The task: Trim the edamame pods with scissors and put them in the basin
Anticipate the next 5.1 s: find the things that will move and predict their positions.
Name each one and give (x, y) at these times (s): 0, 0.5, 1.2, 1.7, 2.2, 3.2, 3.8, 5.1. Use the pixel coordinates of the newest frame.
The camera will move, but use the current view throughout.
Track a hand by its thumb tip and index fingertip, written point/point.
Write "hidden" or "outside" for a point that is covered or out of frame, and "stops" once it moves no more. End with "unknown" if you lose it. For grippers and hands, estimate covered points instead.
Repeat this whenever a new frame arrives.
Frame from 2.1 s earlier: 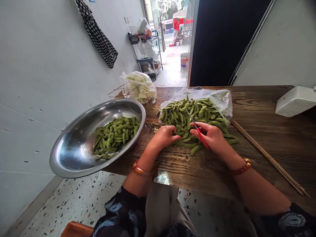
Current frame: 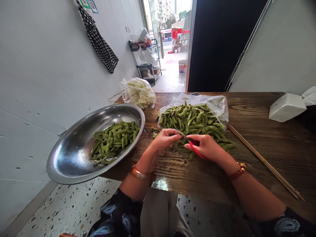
red-handled scissors: (191, 144) (191, 140) (189, 143) (190, 144) (196, 137) (194, 140) (193, 140) (191, 142)
green edamame pod: (180, 136) (172, 128) (179, 133) (179, 134) (162, 132) hidden hidden hidden
left hand: (184, 137)/(182, 138) (174, 126)/(171, 127) (182, 130)/(178, 132) (180, 131)/(177, 131) (166, 127)/(163, 125) (173, 137)/(176, 136) (179, 130)/(180, 129) (186, 136)/(186, 137)
right hand: (185, 146)/(187, 145) (185, 144)/(184, 136) (183, 144)/(184, 136) (183, 145)/(183, 140) (189, 139)/(187, 134) (187, 140)/(187, 134) (186, 143)/(185, 134) (185, 145)/(184, 135)

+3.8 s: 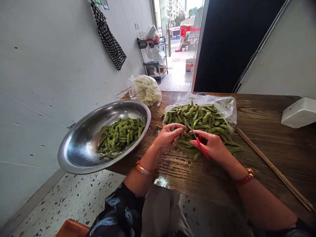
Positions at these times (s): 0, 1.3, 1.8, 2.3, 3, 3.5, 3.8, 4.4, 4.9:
red-handled scissors: (198, 140) (196, 142) (195, 142) (200, 137) (199, 141) (198, 141) (206, 135) (205, 137) (200, 139)
green edamame pod: (179, 128) (184, 134) (183, 133) (180, 123) (187, 130) (182, 129) (173, 129) hidden hidden
green edamame pod: hidden hidden hidden hidden hidden hidden hidden (182, 132) (182, 123)
left hand: (186, 129)/(186, 128) (191, 135)/(191, 137) (190, 135)/(190, 137) (180, 124)/(177, 124) (189, 130)/(187, 131) (189, 130)/(184, 131) (177, 123)/(174, 126) (186, 133)/(183, 133) (179, 123)/(173, 126)
right hand: (191, 142)/(190, 134) (190, 144)/(189, 135) (190, 144)/(189, 140) (192, 138)/(192, 132) (190, 141)/(190, 136) (190, 142)/(190, 140) (197, 135)/(195, 131) (197, 135)/(195, 131) (192, 140)/(191, 134)

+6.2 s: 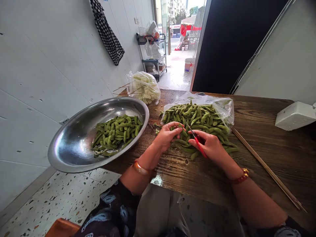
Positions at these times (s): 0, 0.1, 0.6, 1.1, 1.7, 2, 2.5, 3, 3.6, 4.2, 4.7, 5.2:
red-handled scissors: (197, 140) (196, 140) (196, 141) (195, 143) (203, 137) (201, 139) (196, 142) (195, 142) (197, 140) (197, 139) (197, 139) (200, 138)
green edamame pod: (179, 128) (179, 127) (186, 132) (183, 132) hidden hidden hidden hidden hidden hidden hidden hidden
green edamame pod: hidden hidden hidden hidden (182, 138) (180, 132) (181, 131) (183, 131) (179, 129) (184, 128) (184, 128) (180, 134)
left hand: (185, 129)/(183, 127) (186, 128)/(185, 128) (192, 134)/(190, 136) (189, 134)/(186, 137) (184, 143)/(186, 140) (186, 137)/(183, 135) (190, 133)/(189, 134) (191, 133)/(189, 135) (184, 128)/(181, 129) (185, 128)/(181, 128) (184, 127)/(181, 128) (180, 130)/(177, 129)
right hand: (189, 141)/(189, 134) (188, 142)/(189, 134) (188, 142)/(189, 133) (188, 143)/(188, 140) (194, 136)/(193, 131) (193, 138)/(191, 131) (189, 143)/(188, 134) (188, 142)/(188, 136) (189, 141)/(189, 135) (189, 141)/(189, 132) (190, 139)/(189, 133) (192, 138)/(192, 132)

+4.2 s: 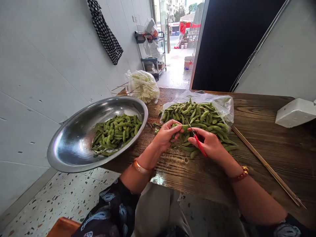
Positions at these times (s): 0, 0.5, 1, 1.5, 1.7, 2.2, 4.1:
red-handled scissors: (196, 138) (196, 138) (199, 137) (202, 131) (203, 133) (203, 135) (211, 127)
green edamame pod: (183, 127) (183, 127) (179, 133) hidden hidden hidden hidden
left hand: (183, 126)/(180, 127) (183, 126)/(180, 127) (179, 128)/(176, 128) (130, 116)/(129, 109) (130, 120)/(129, 107) (203, 176)/(209, 166) (181, 124)/(182, 118)
right hand: (188, 139)/(188, 131) (189, 138)/(188, 132) (191, 136)/(191, 130) (197, 133)/(195, 128) (197, 133)/(195, 128) (196, 132)/(195, 127) (204, 125)/(204, 119)

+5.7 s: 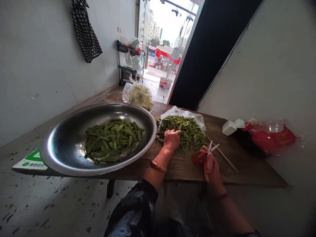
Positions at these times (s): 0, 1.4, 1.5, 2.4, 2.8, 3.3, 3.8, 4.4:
red-handled scissors: (207, 154) (197, 164) (194, 162) (187, 163) (188, 162) (193, 161) stops
left hand: (178, 137)/(181, 133) (187, 156)/(184, 151) (187, 157)/(181, 151) (189, 158)/(188, 158) (191, 160)/(190, 159) (185, 155)/(179, 152) (184, 156)/(178, 153) (188, 158)/(185, 156)
right hand: (209, 155)/(203, 148) (192, 165)/(190, 154) (190, 163)/(190, 153) (184, 165)/(184, 155) (184, 166)/(184, 156) (189, 162)/(189, 152) (186, 166)/(186, 155) (187, 165)/(188, 154)

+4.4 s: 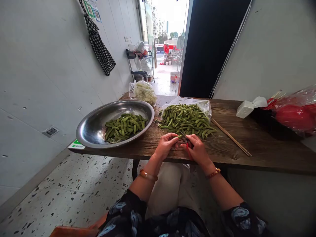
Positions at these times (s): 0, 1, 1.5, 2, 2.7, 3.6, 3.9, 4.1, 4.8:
red-handled scissors: (187, 143) (201, 136) (195, 136) (190, 138) (189, 140) (186, 143) stops
green edamame pod: (179, 137) (167, 131) hidden hidden hidden hidden hidden hidden hidden
green edamame pod: hidden hidden (176, 127) (178, 129) (180, 132) (179, 137) stops
left hand: (179, 138)/(179, 137) (168, 127)/(169, 128) (176, 131)/(177, 131) unknown
right hand: (181, 145)/(183, 136) (196, 134)/(196, 130) (189, 136)/(192, 131) (184, 140)/(187, 133) (184, 141)/(187, 133) (180, 146)/(182, 136) stops

